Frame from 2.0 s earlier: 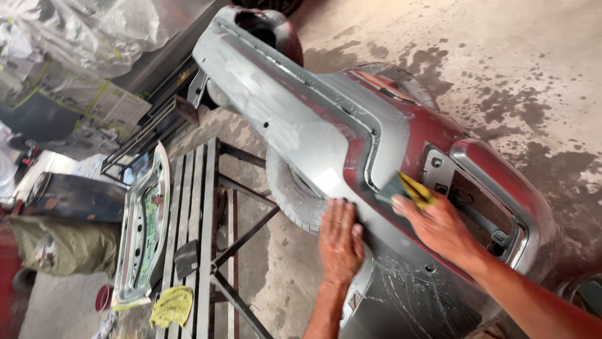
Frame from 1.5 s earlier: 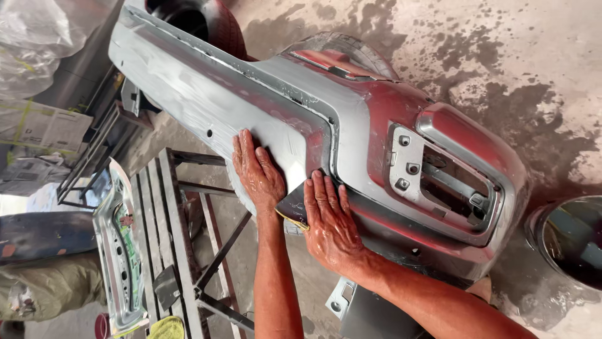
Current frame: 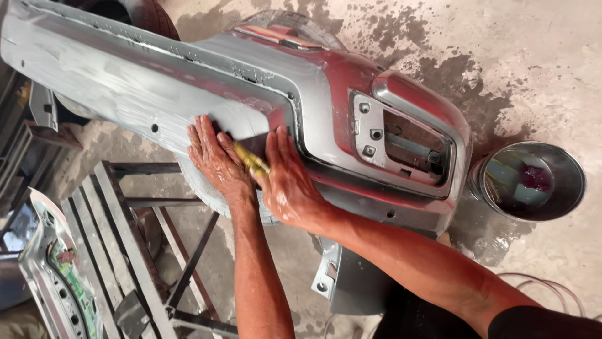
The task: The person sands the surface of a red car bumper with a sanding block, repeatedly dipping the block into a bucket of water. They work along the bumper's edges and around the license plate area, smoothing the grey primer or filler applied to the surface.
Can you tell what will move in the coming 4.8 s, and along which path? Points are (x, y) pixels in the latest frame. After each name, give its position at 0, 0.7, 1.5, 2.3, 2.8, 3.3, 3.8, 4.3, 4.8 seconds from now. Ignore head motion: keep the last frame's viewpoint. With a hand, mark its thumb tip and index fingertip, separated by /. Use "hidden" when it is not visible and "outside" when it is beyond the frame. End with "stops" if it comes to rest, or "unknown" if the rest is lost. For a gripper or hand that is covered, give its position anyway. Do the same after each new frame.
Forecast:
folded grey and yellow sandpaper: (256, 153) (260, 121) (258, 160) (253, 123) (268, 126) (256, 103) (264, 148) (262, 126) (262, 130)
left hand: (222, 132)/(205, 116) (222, 126)/(205, 107) (223, 130)/(206, 114) (222, 133)/(206, 117) (225, 126)/(210, 108) (221, 119)/(205, 100) (221, 121)/(205, 101) (224, 122)/(208, 104) (225, 120)/(211, 103)
right hand: (250, 150)/(270, 109) (265, 147)/(277, 110) (259, 159)/(268, 115) (263, 148)/(270, 104) (264, 131)/(255, 96) (265, 121)/(259, 92) (264, 153)/(267, 108) (260, 140)/(283, 105) (254, 128)/(271, 94)

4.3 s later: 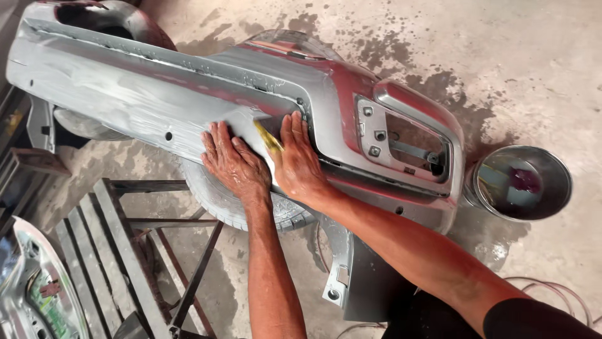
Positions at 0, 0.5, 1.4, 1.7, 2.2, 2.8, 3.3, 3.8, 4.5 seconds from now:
folded grey and yellow sandpaper: (271, 134) (273, 136) (295, 186) (287, 189) (318, 206) (287, 193) (266, 166) (263, 164) (264, 171)
left hand: (234, 132)/(218, 116) (235, 129)/(221, 114) (227, 143)/(215, 129) (227, 145)/(214, 131) (225, 145)/(212, 131) (224, 146)/(212, 132) (224, 147)/(210, 133) (226, 146)/(213, 132) (229, 141)/(216, 128)
right hand: (270, 147)/(290, 114) (265, 134)/(280, 103) (321, 208)/(309, 175) (310, 209)/(301, 175) (324, 215)/(306, 184) (311, 213)/(297, 175) (275, 191)/(285, 151) (267, 170)/(280, 133) (270, 181)/(280, 143)

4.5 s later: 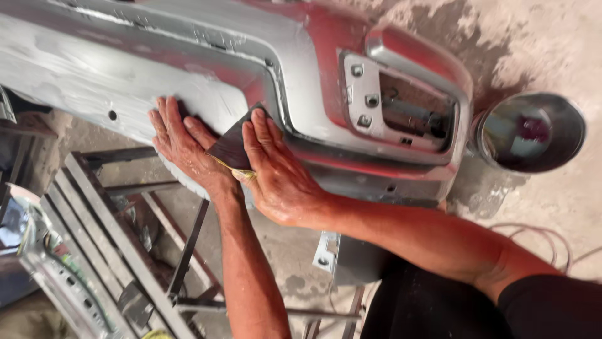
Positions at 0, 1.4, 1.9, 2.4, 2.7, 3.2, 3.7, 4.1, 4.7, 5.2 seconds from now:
folded grey and yellow sandpaper: (235, 149) (338, 185) (329, 187) (338, 187) (344, 187) (300, 184) (330, 188) (276, 204) (375, 206) (400, 196)
left hand: (188, 115)/(172, 96) (185, 118)/(170, 100) (180, 121)/(161, 103) (180, 122)/(163, 103) (180, 122)/(164, 104) (180, 122)/(162, 103) (180, 124)/(163, 105) (176, 123)/(156, 105) stops
right hand: (243, 160)/(252, 112) (359, 197)/(335, 159) (349, 203)/(329, 167) (336, 199)/(318, 162) (349, 198)/(319, 159) (333, 198)/(313, 158) (345, 198)/(316, 159) (309, 208)/(286, 174) (392, 220)/(374, 182) (391, 207)/(375, 172)

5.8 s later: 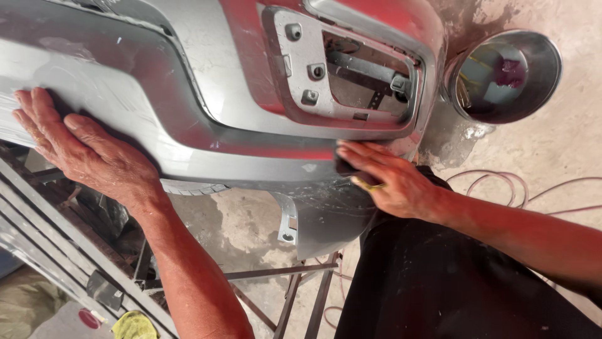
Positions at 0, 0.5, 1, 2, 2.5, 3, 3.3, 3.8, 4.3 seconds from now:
folded grey and yellow sandpaper: (352, 169) (309, 176) (328, 181) (362, 177) (391, 166) (360, 174) (369, 172) (351, 179) (414, 163)
left hand: (69, 117)/(38, 90) (68, 115)/(38, 89) (69, 118)/(40, 91) (59, 131)/(54, 127) (61, 134)/(52, 127) (56, 131)/(67, 130) (58, 128)/(76, 138) (65, 136)/(74, 131) unknown
right hand: (346, 183)/(326, 149) (343, 189)/(310, 151) (343, 188)/(314, 150) (372, 189)/(363, 160) (378, 180)/(371, 153) (371, 184)/(364, 153) (367, 181)/(360, 152) (364, 185)/(356, 158) (395, 173)/(389, 152)

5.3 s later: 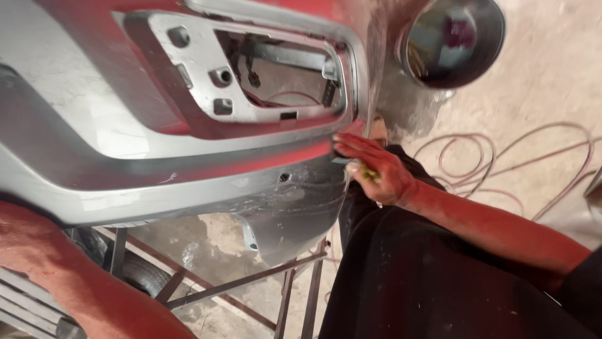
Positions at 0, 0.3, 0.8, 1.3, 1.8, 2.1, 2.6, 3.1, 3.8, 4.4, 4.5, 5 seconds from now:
folded grey and yellow sandpaper: (351, 159) (331, 163) (327, 172) (299, 176) (249, 187) (224, 194) (148, 199) (79, 199) outside outside outside (28, 159)
right hand: (342, 167)/(329, 147) (331, 171)/(317, 151) (317, 180)/(307, 150) (305, 185)/(286, 158) (271, 193)/(231, 157) (233, 200)/(184, 164) (199, 201)/(146, 163) (110, 225)/(86, 156) (37, 185)/(42, 106) (8, 163)/(3, 76) (13, 177)/(4, 92) (55, 195)/(39, 118)

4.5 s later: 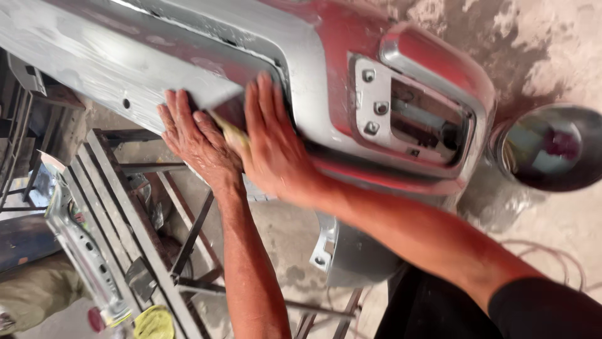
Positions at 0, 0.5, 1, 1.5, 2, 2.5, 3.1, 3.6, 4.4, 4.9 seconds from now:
folded grey and yellow sandpaper: (231, 116) (240, 130) (265, 133) (402, 168) (323, 102) (325, 33) (334, 79) (309, 61) (313, 93) (311, 60)
left hand: (197, 107)/(180, 85) (199, 99)/(180, 77) (196, 100)/(176, 80) (292, 154)/(278, 129) (239, 83)/(202, 56) (247, 88)/(213, 64) stops
right hand: (229, 137)/(253, 87) (241, 157)/(258, 107) (257, 146)/(259, 103) (398, 171)/(388, 152) (316, 125)/(315, 78) (315, 81)/(314, 28) (322, 100)/(318, 51) (304, 105)/(289, 60) (319, 116)/(290, 82) (315, 97)/(287, 60)

